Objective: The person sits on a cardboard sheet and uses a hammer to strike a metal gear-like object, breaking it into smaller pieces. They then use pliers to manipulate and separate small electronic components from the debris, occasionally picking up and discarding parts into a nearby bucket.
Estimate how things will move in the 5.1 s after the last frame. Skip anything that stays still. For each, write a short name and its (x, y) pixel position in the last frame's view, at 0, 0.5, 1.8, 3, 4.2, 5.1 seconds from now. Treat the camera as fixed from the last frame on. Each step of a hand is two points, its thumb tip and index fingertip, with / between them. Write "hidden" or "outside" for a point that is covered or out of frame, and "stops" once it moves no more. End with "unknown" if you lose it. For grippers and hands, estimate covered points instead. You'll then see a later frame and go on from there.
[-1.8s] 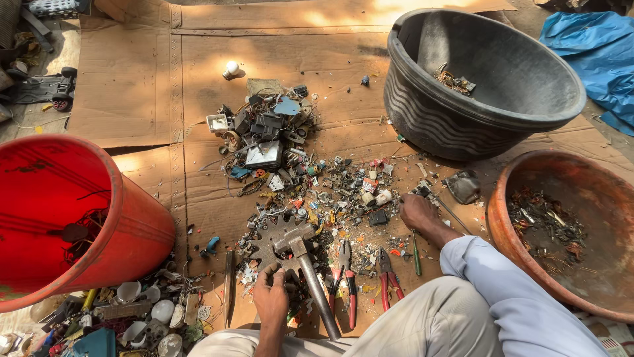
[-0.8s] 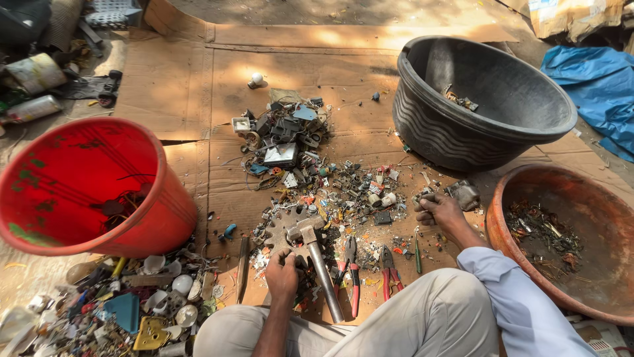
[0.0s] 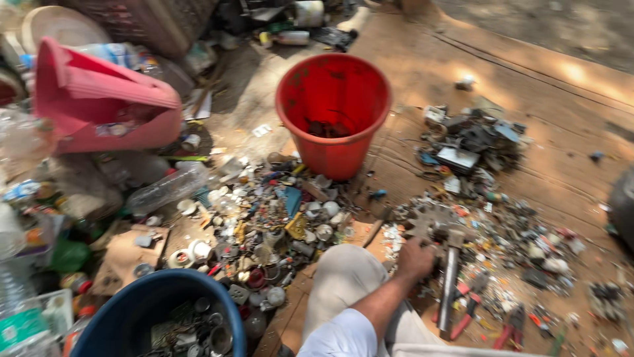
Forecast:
small electronic component: hidden hidden (564, 226) (466, 304) (419, 242) (424, 238)
left hand: (432, 248)/(428, 245) (399, 236)/(402, 235) (440, 245)/(440, 245) (462, 309)/(466, 290) (417, 246)/(413, 236) (424, 238)/(419, 231)
right hand: (524, 263)/(526, 259) (467, 224)/(472, 225) (556, 226)/(562, 221) (466, 317)/(479, 307) (451, 300)/(461, 293) (471, 263)/(457, 277)

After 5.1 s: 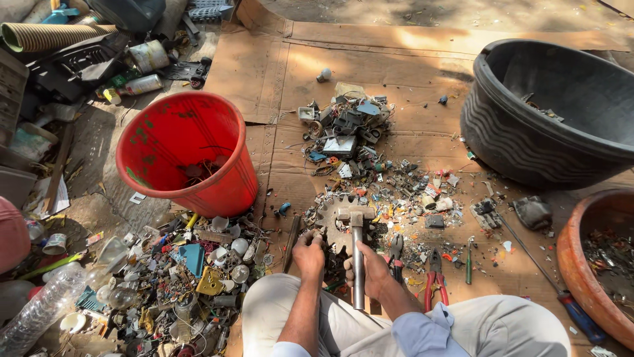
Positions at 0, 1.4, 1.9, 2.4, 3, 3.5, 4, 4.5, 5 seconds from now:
metal-handled hammer: (357, 243) (349, 240) (347, 239) (350, 238) (348, 240) (341, 244) (350, 244) stops
left hand: (318, 236)/(313, 230) (315, 237)/(316, 244) (314, 238)/(320, 240) stops
right hand: (359, 241)/(353, 259) (347, 258)/(354, 254) (347, 260)/(355, 250) (346, 256)/(354, 245) (346, 259)/(355, 252) (342, 262)/(351, 254) (345, 259)/(357, 246) (346, 260)/(355, 245) (345, 263)/(346, 248)

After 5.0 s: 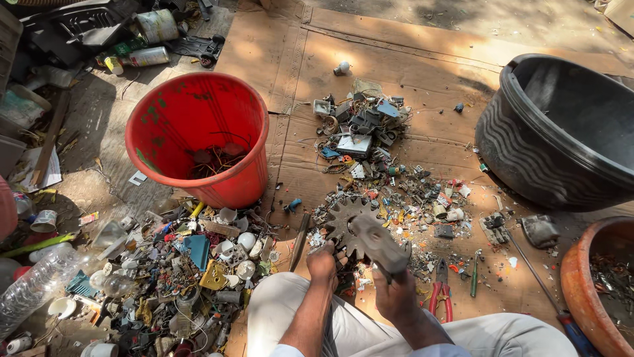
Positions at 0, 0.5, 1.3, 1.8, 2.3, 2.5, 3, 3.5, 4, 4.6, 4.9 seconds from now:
metal-handled hammer: (382, 256) (384, 254) (379, 253) (375, 242) (383, 242) (357, 242) (360, 244) (359, 247) (371, 244) (367, 243) (418, 245)
right hand: (375, 272)/(376, 256) (378, 274)/(383, 263) (376, 270)/(372, 272) (374, 264)/(381, 253) (382, 266)/(386, 252) (363, 266)/(373, 260) (365, 262)/(375, 254) (365, 266)/(374, 257) (371, 263)/(382, 251) (370, 262)/(377, 258) (398, 263)/(400, 256)

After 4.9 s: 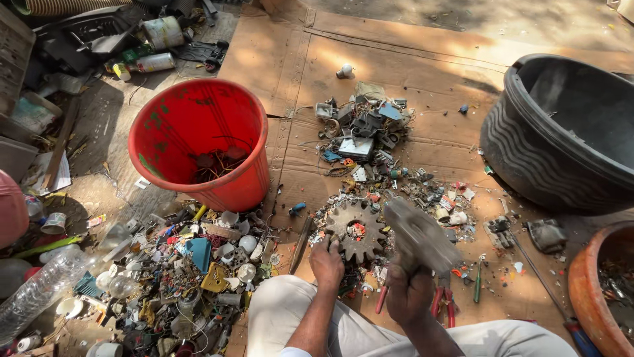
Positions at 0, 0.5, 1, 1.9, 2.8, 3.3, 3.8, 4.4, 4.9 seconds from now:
metal-handled hammer: (416, 250) (404, 242) (392, 243) (368, 247) (362, 253) (364, 251) (365, 253) (379, 263) (376, 261)
small electronic component: (334, 240) (334, 240) (335, 238) (333, 242) (333, 247) (333, 248) (333, 248) (332, 243) (322, 246)
left hand: (335, 243)/(327, 237) (335, 243)/(328, 237) (336, 241)/(328, 236) (335, 244)/(327, 241) (334, 243)/(326, 237) (335, 246)/(327, 240) (334, 244)/(327, 237) (333, 243)/(325, 235) (319, 243)/(324, 245)
right hand: (396, 268)/(398, 261) (393, 264)/(395, 259) (385, 266)/(387, 250) (370, 269)/(379, 254) (366, 271)/(370, 258) (365, 269)/(372, 263) (367, 274)/(374, 265) (370, 269)/(371, 276) (368, 276)/(383, 261)

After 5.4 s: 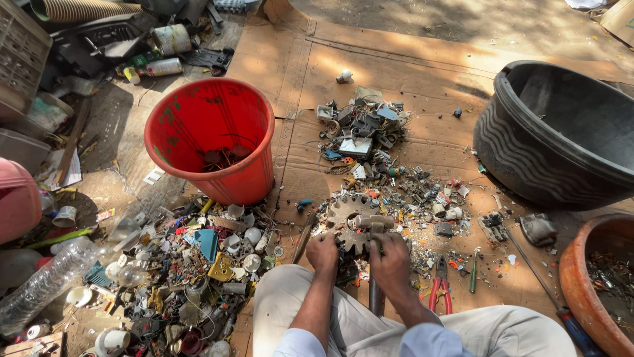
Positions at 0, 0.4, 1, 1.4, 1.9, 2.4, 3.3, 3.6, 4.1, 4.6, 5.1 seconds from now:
small electronic component: (335, 233) (321, 234) (354, 241) (369, 260) (408, 276) hidden hidden hidden hidden hidden hidden
left hand: (331, 235)/(330, 239) (316, 227)/(319, 229) (344, 235)/(346, 237) (354, 245)/(366, 248) (324, 236)/(336, 236) (333, 224)/(325, 218) (299, 217)/(307, 215) (306, 217)/(315, 220) (332, 211)/(331, 213) (326, 205)/(329, 208) (325, 206)/(329, 208)
right hand: (372, 242)/(375, 235) (342, 220)/(343, 220) (367, 238)/(368, 234) (395, 253)/(375, 254) (442, 263)/(407, 261) outside/(607, 261) (438, 251)/(431, 252) (455, 242)/(452, 243) (433, 206)/(434, 203) (412, 189)/(418, 177) (375, 195)/(372, 182)

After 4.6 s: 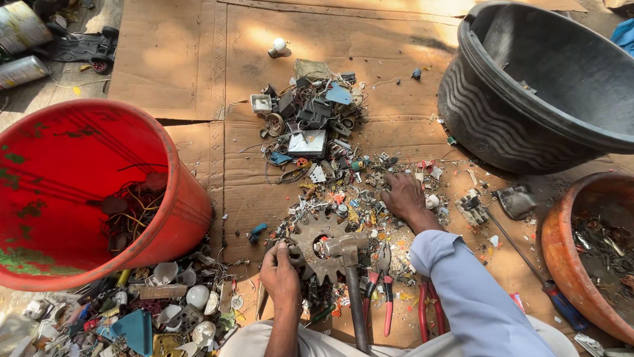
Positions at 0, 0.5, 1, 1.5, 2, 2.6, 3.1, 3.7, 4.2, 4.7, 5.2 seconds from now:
left hand: (282, 245)/(287, 245) (280, 246)/(286, 245) (282, 245)/(289, 245) (281, 247)/(288, 247) (275, 251)/(281, 250) (250, 254)/(252, 248) (232, 269)/(231, 263) (463, 353)/(448, 343) (454, 342)/(440, 334) (457, 342)/(443, 334) (459, 342)/(443, 334)
right hand: (381, 193)/(386, 176) (340, 212)/(333, 196) (329, 216)/(316, 199) (376, 228)/(369, 204) (382, 218)/(379, 210) (276, 234)/(278, 231) (358, 285)/(357, 269) outside outside outside outside

